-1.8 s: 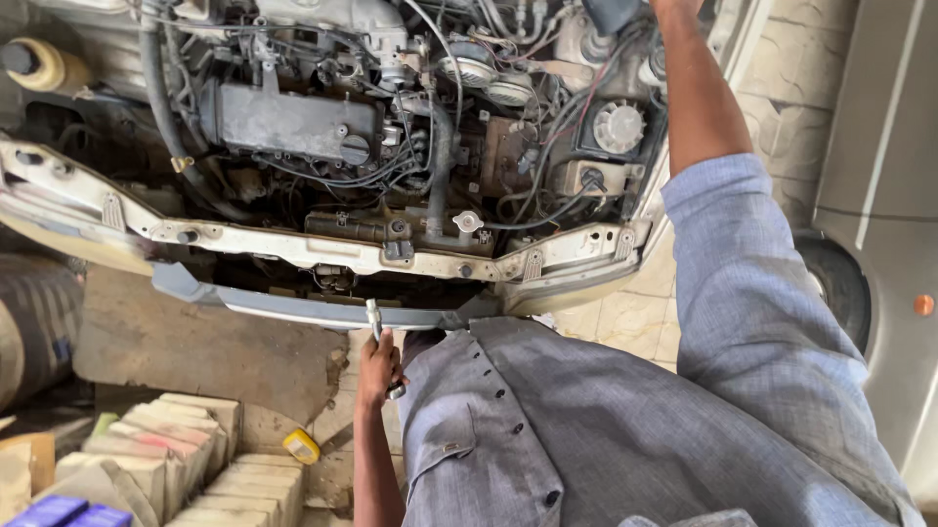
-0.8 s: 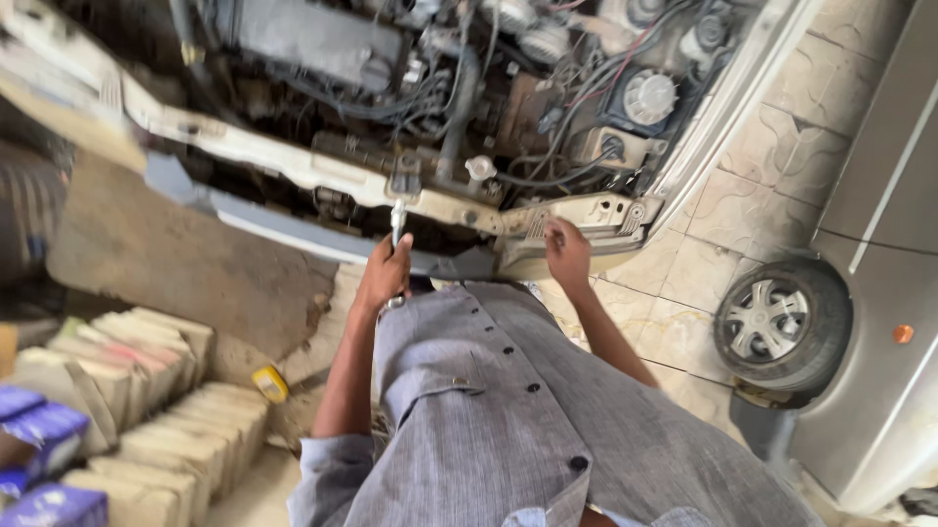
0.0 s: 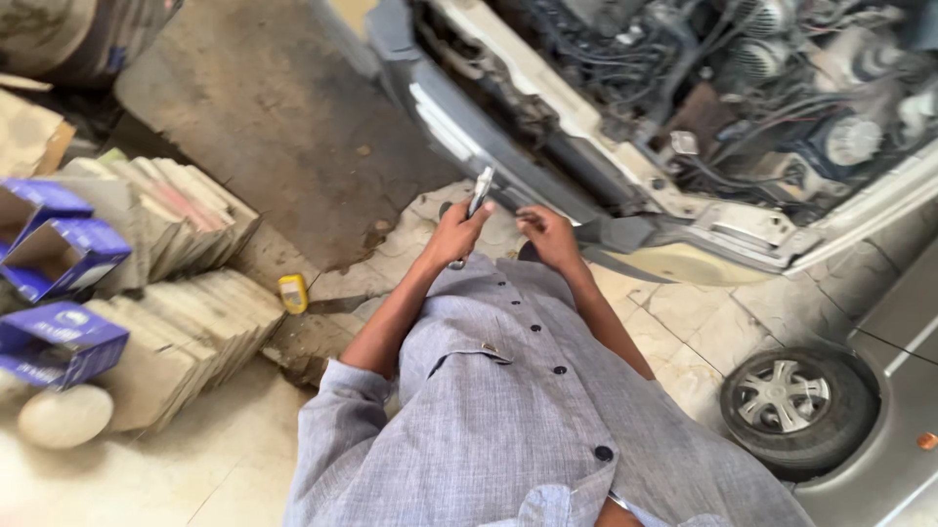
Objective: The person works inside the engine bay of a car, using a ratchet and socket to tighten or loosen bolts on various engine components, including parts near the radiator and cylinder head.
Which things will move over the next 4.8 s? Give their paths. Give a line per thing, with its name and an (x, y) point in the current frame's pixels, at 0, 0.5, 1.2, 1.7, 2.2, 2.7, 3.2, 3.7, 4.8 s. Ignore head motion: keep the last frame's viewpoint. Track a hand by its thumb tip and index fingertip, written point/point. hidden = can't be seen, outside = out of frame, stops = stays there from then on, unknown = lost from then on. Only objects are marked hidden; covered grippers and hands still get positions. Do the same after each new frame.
chrome ratchet with socket extension: (472, 211) (393, 152) (354, 23) (451, 111) (443, 142) (429, 142) (426, 153) stops
gray front grille with chrome strip: (476, 154) (476, 154) (476, 154) (476, 154) (476, 154) (476, 154) (476, 154) (488, 167) (491, 139)
left hand: (488, 206)/(485, 212) (405, 138)/(400, 162) outside/(362, 23) (422, 10)/outside (445, 14)/(457, 21) (464, 33)/(460, 19) (468, 44)/(464, 28) (431, 45)/(438, 29) (430, 63)/(435, 64)
right hand: (522, 225)/(520, 214) (436, 211)/(435, 189) (359, 82)/(374, 83) (431, 105)/(447, 129) (427, 128)/(429, 151) (416, 131)/(417, 157) (413, 140)/(416, 159) (415, 138)/(418, 160) (410, 145)/(411, 167)

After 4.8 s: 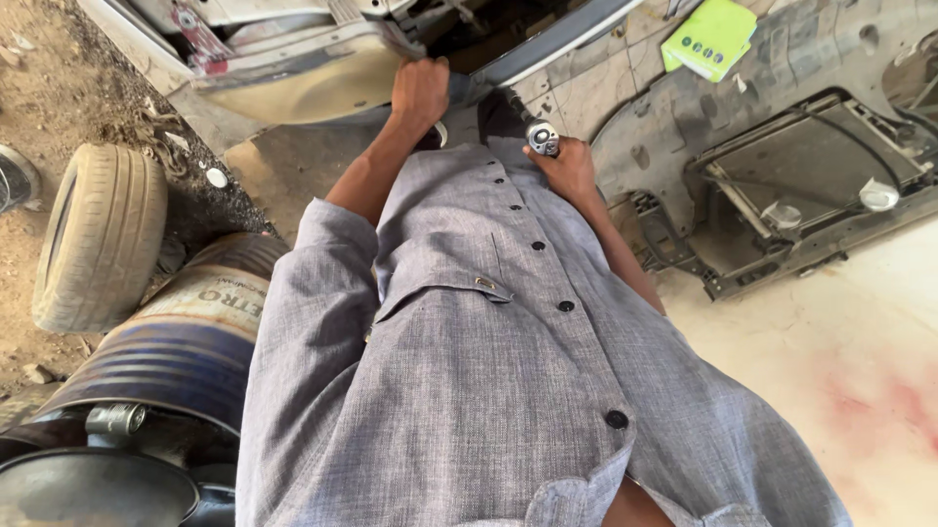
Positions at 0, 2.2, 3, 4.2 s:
chrome ratchet with socket extension: (542, 139) outside (610, 17) (611, 29)
gray front grille with chrome strip: (550, 41) (560, 75) (550, 89) (555, 96)
right hand: (529, 151)/(547, 156) (658, 20)/outside (614, 51)/(624, 4) (612, 50)/(616, 5)

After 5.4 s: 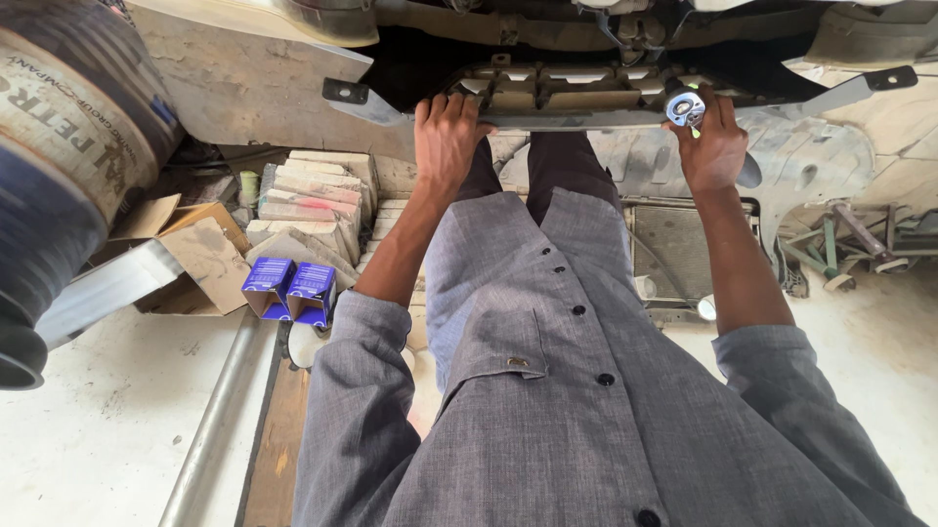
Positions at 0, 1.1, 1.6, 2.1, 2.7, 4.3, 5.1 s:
chrome ratchet with socket extension: (684, 110) (703, 70) (710, 62) (702, 64) (701, 65) hidden (791, 21)
gray front grille with chrome strip: (586, 108) (589, 88) (599, 89) (589, 89) (588, 95) (617, 97) (605, 90)
left hand: (490, 132)/(467, 105) (499, 109)/(475, 83) (506, 100)/(484, 76) (501, 107)/(477, 83) (503, 113)/(477, 88) (505, 121)/(480, 95) (497, 113)/(473, 85)
right hand: (661, 123)/(701, 88) (677, 102)/(712, 63) (680, 98)/(716, 79) (676, 102)/(708, 75) (684, 98)/(712, 79) (779, 58)/(783, 65) (768, 50)/(790, 47)

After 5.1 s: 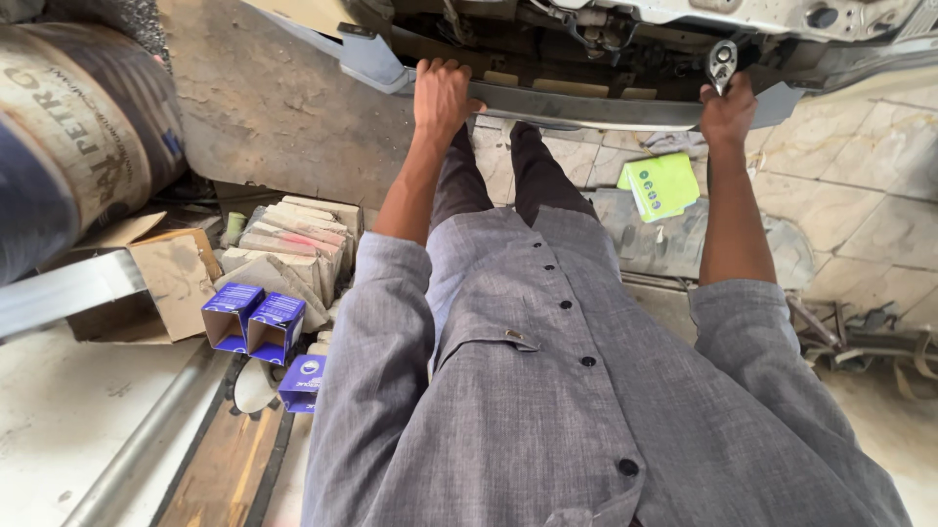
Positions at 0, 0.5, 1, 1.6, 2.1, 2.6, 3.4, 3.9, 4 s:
chrome ratchet with socket extension: (721, 64) (716, 121) (667, 177) (616, 199) (601, 208) (584, 191) (569, 184) (563, 202) (564, 200)
gray front grille with chrome strip: (575, 105) (565, 121) (513, 118) stops
left hand: (481, 108)/(463, 80) (477, 111)/(460, 82) (485, 34)/(463, 26) outside unknown
right hand: (706, 87)/(723, 85) (694, 135)/(707, 133) (649, 187)/(658, 189) (599, 211)/(609, 214) (584, 222)/(594, 224) (570, 207)/(581, 206) (553, 199)/(563, 201) (550, 215)/(561, 215) (550, 217)/(561, 217)

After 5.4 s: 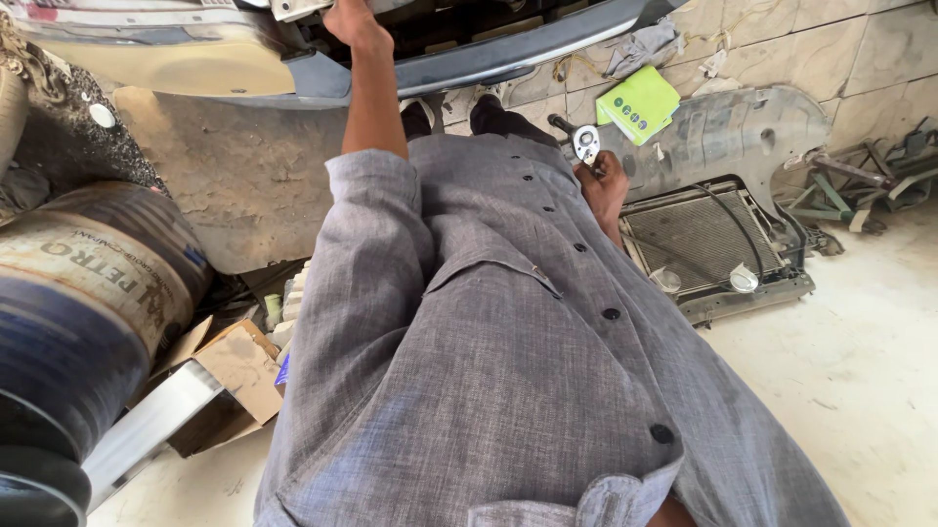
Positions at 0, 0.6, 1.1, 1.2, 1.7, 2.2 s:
chrome ratchet with socket extension: (586, 145) (538, 101) (526, 97) (516, 107) (527, 106) (567, 74)
left hand: outside (523, 110)/(520, 68) (529, 125)/(512, 97) (515, 128)/(505, 107) (527, 116)/(518, 103) (577, 89)/(558, 84)
right hand: (578, 165)/(590, 165) (546, 129)/(559, 116) (553, 118)/(556, 84) (583, 97)/(583, 64) outside outside

